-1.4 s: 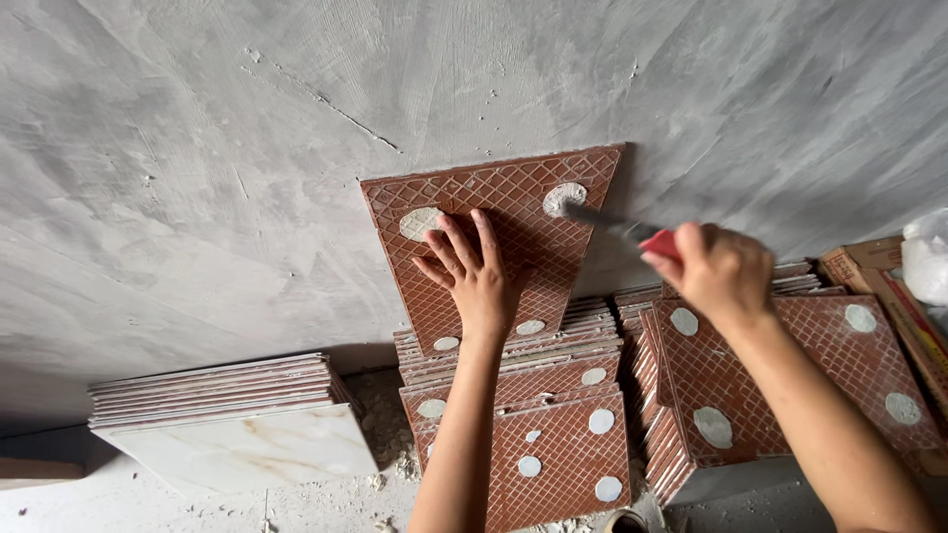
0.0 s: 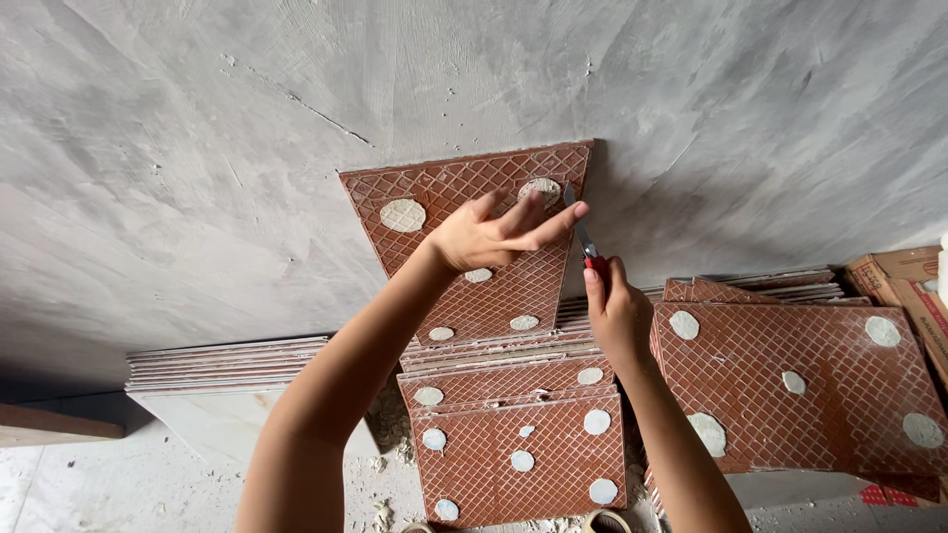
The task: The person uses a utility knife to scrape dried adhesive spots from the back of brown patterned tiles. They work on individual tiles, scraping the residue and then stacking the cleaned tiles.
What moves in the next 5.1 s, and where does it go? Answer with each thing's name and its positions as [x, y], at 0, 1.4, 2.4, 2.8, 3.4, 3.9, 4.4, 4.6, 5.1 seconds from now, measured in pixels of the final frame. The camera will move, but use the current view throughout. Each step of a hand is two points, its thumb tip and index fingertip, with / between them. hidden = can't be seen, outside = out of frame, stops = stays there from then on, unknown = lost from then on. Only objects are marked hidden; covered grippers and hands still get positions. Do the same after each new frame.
red-handled utility knife: [591, 256] [604, 258] [616, 206] [610, 211] [609, 223] [596, 232] [590, 254] [622, 260] [587, 272]
left hand: [528, 195]/[566, 200] [529, 257]/[517, 241] [524, 285]/[468, 229] stops
right hand: [590, 270]/[598, 271] [598, 273]/[607, 264] [608, 222]/[637, 213] [604, 228]/[632, 218] [595, 232]/[620, 227] [586, 241]/[613, 238] [582, 260]/[604, 265] [608, 263]/[617, 273] [580, 276]/[593, 281]

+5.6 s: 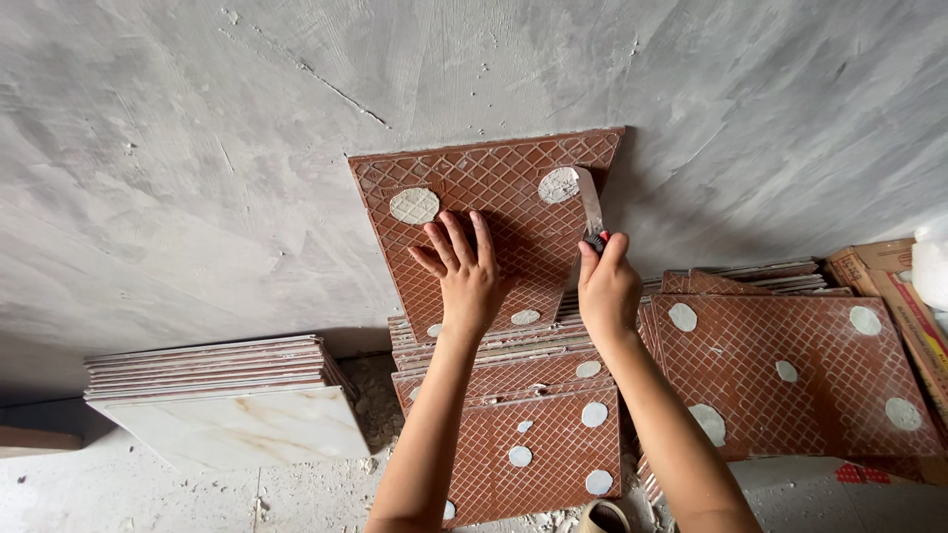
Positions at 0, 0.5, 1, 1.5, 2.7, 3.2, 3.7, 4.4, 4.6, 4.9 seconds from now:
red-handled utility knife: [597, 237] [594, 242] [588, 234] [590, 233] [594, 230] [593, 229] [626, 252] [629, 243] [622, 240] [616, 240]
left hand: [522, 275]/[473, 214] [521, 275]/[473, 213] [523, 273]/[470, 211] [522, 275]/[471, 212] [521, 274]/[471, 214] [525, 272]/[473, 211] [542, 232]/[514, 208] [543, 173]/[557, 163] [542, 170]/[542, 173] [475, 220]/[471, 230]
right hand: [585, 241]/[609, 242] [577, 249]/[600, 250] [572, 244]/[593, 246] [576, 238]/[598, 241] [580, 239]/[600, 244] [578, 236]/[601, 238] [614, 258]/[622, 265] [622, 247]/[629, 253] [619, 250]/[625, 253] [614, 253]/[617, 250]

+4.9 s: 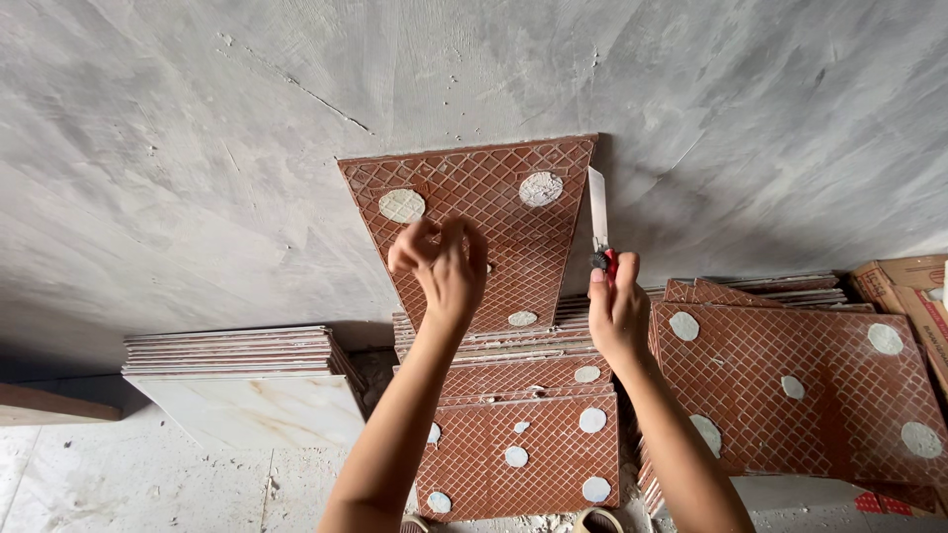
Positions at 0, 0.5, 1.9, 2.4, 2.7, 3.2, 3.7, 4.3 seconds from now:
red-handled utility knife: [603, 255] [588, 262] [586, 214] [587, 210] [598, 224] [581, 227] [573, 237] [569, 232]
left hand: [466, 227]/[462, 236] [515, 266]/[492, 250] [538, 276]/[523, 236] [538, 276]/[524, 235] [540, 277]/[526, 236] [540, 276]/[525, 235] [539, 278]/[524, 237] [529, 279]/[522, 239]
right hand: [599, 267]/[605, 265] [582, 271]/[615, 256] [585, 227]/[636, 220] [589, 224]/[640, 212] [588, 231]/[633, 231] [572, 237]/[608, 242] [563, 240]/[593, 242] [558, 239]/[588, 245]

